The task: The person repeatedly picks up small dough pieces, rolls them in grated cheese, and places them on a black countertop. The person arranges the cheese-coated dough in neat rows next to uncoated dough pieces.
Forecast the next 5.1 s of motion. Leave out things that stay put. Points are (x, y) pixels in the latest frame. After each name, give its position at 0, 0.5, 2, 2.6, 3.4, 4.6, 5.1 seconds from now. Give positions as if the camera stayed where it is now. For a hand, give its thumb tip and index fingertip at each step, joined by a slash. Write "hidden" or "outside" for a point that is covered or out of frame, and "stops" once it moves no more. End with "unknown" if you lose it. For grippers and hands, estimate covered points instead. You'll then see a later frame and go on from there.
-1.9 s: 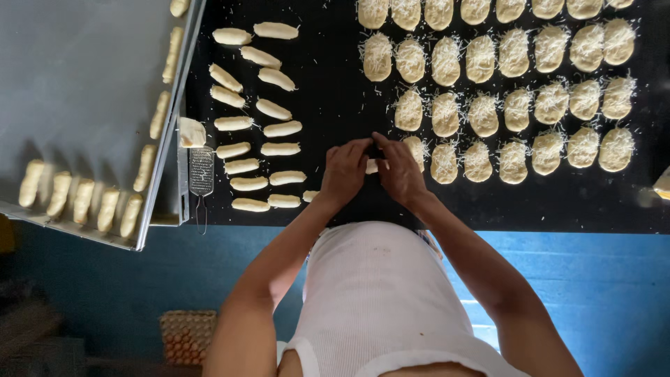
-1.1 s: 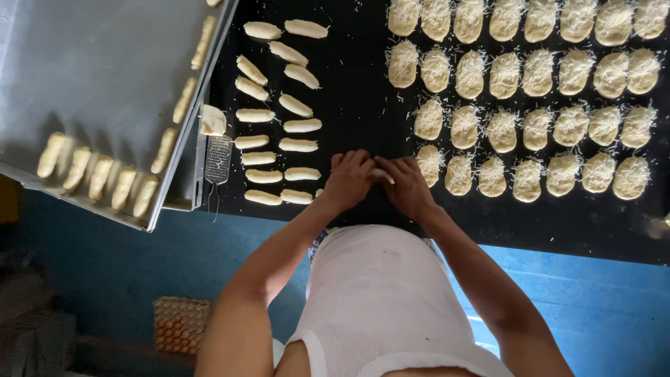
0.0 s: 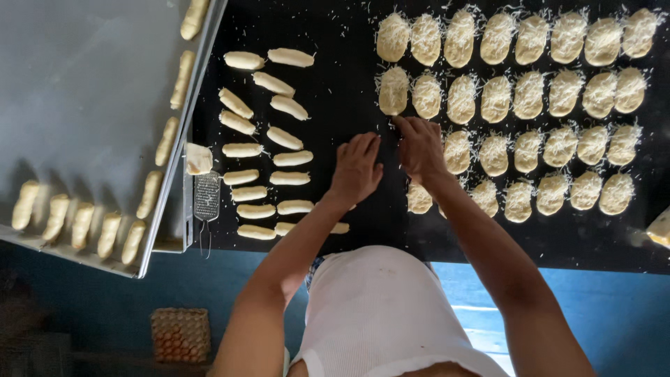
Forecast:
cheese-topped dough piece: (394, 91) (390, 88) (396, 94) (394, 102) (391, 111) (390, 124) (385, 134)
left hand: (380, 165)/(379, 139) (370, 136)/(373, 128) (386, 125)/(393, 120) (382, 124)/(385, 117) (384, 91)/(390, 88) (379, 132)/(388, 118) (387, 146)/(385, 144)
right hand: (401, 140)/(392, 119) (373, 98)/(374, 68) (404, 125)/(398, 118) (404, 138)/(400, 130) (408, 86)/(401, 84) (400, 131)/(391, 120) (391, 142)/(391, 142)

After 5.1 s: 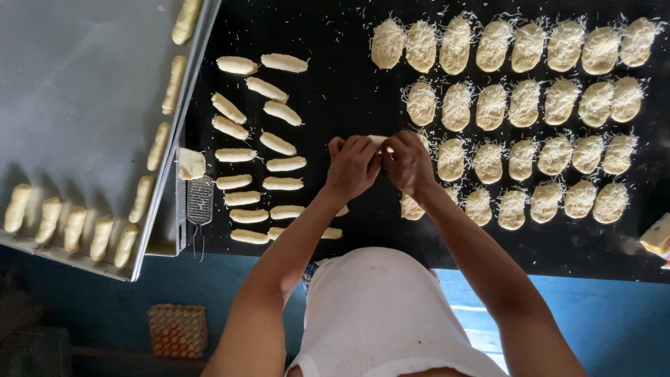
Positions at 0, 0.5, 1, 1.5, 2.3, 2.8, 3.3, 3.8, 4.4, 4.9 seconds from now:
cheese-topped dough piece: (378, 141) (382, 158) (357, 174) (335, 184) stops
cheese-topped dough piece: (387, 44) (387, 44) (387, 44) (387, 44) (387, 44) (387, 38) (387, 51) (385, 64) (384, 73) (384, 73)
left hand: (379, 155)/(377, 153) (379, 160)/(381, 156) (347, 179)/(351, 158) (329, 186)/(330, 176) (366, 116)/(361, 110) (386, 39)/(379, 35) (376, 76)/(381, 69) (377, 116)/(380, 101) (381, 33)/(390, 17) (379, 50)/(383, 49)
right hand: (383, 150)/(383, 151) (380, 161)/(382, 126) (353, 184)/(354, 148) (337, 188)/(327, 166) (376, 124)/(377, 113) (389, 51)/(389, 41) (395, 77)/(386, 69) (383, 125)/(380, 99) (409, 34)/(387, 7) (405, 45)/(395, 41)

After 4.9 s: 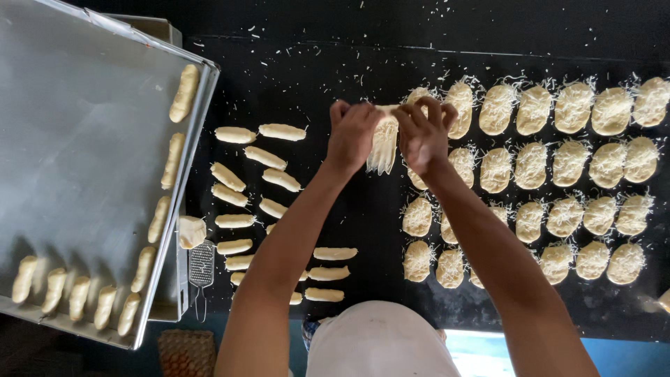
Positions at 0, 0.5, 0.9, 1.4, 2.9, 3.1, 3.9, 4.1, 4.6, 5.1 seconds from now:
cheese-topped dough piece: (384, 136) (385, 134) (382, 147) (378, 160) (341, 214) (331, 216) stops
left hand: (377, 121)/(382, 120) (373, 124)/(380, 108) (362, 168)/(373, 157) (374, 175)/(367, 176) (329, 229)/(330, 213) (342, 196)/(338, 184) (404, 262)/(411, 250) (403, 270)/(412, 255) (415, 257)/(418, 254) (417, 271)/(426, 272)
right hand: (404, 117)/(394, 114) (395, 121)/(392, 106) (395, 168)/(385, 158) (379, 174)/(382, 175) (368, 214)/(368, 193) (415, 166)/(419, 156) (441, 267)/(438, 253) (437, 272)/(435, 260) (428, 259)/(427, 257) (435, 258)/(434, 262)

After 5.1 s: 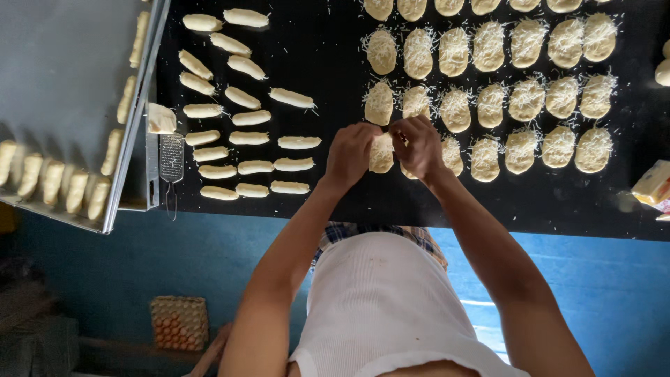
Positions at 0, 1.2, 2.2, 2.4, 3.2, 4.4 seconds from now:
cheese-topped dough piece: (381, 152) (382, 152) (379, 173) (380, 172) (380, 182) (381, 210)
left hand: (372, 136)/(380, 137) (377, 169)/(379, 162) (375, 199)/(375, 194) (370, 157)/(378, 146) (370, 179)/(374, 178) (371, 220)/(374, 200)
right hand: (393, 133)/(392, 135) (392, 166)/(387, 162) (393, 212)/(392, 209) (392, 166)/(383, 150) (389, 180)/(384, 175) (377, 224)/(372, 187)

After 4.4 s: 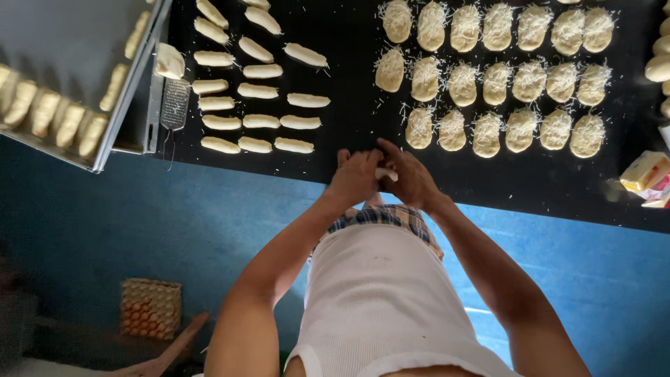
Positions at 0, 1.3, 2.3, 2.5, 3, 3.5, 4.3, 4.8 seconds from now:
cheese-topped dough piece: (384, 174) (322, 101) (289, 85) stops
cheese-topped dough piece: (389, 70) (389, 70) (392, 64) (390, 68) (387, 79) (387, 81) (384, 91) (383, 95)
left hand: (375, 180)/(380, 158) (330, 101)/(311, 90) (384, 80)/(389, 65) (378, 87)/(383, 80) (372, 121)/(379, 101) (370, 55)/(378, 31) (371, 93)/(379, 82) (374, 85)/(378, 85)
right hand: (382, 180)/(382, 140) (398, 155)/(401, 130) (396, 80)/(397, 64) (398, 95)/(392, 85) (378, 128)/(382, 103) (407, 66)/(406, 51) (398, 98)/(391, 77) (392, 89)/(389, 98)

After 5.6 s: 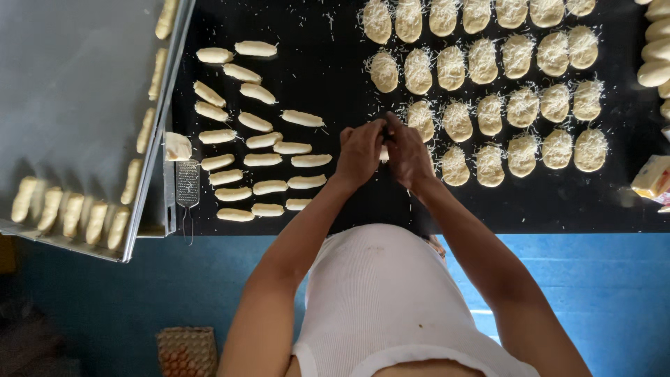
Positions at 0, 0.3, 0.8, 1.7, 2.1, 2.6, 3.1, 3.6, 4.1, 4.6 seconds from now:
cheese-topped dough piece: (383, 153) (382, 172) (371, 160) (306, 96) stops
cheese-topped dough piece: (384, 71) (384, 71) (384, 71) (382, 58) (381, 66) (385, 60) (383, 74) (383, 83) (382, 90) (383, 89)
left hand: (380, 137)/(383, 125) (375, 178)/(381, 162) (369, 161)/(363, 152) (341, 87)/(345, 78) (384, 90)/(387, 73) (378, 55)/(380, 51) (372, 102)/(379, 89) (382, 115)/(379, 112) (378, 58)/(381, 55) (370, 92)/(377, 84)
right hand: (388, 144)/(389, 113) (386, 175)/(382, 151) (394, 162)/(394, 144) (364, 53)/(360, 54) (385, 49)/(382, 49) (386, 72)/(387, 55) (397, 104)/(389, 93) (387, 129)/(382, 114) (387, 51)/(379, 31) (396, 96)/(385, 83)

